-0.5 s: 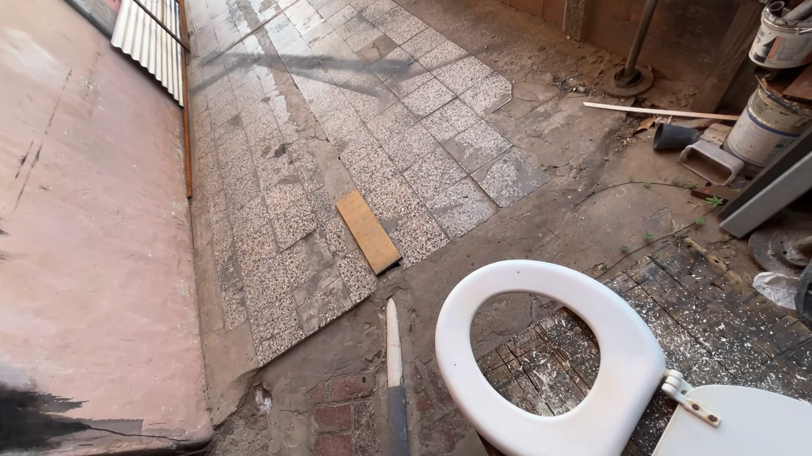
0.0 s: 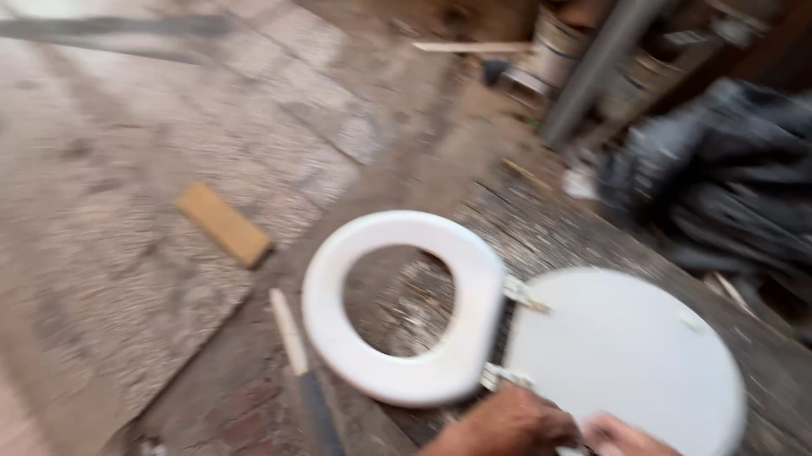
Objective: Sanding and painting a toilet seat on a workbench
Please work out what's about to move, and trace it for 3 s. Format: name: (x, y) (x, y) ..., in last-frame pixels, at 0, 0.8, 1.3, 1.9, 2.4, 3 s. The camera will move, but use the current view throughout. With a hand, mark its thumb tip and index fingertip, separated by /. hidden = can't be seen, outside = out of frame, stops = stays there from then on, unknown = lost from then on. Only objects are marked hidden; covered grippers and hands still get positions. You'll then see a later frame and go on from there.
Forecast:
dark brown sandpaper piece: hidden (579, 293) (574, 292) (542, 281) (544, 295) (541, 295)
left hand: (558, 443)/(567, 442) (520, 339)/(473, 279) stops

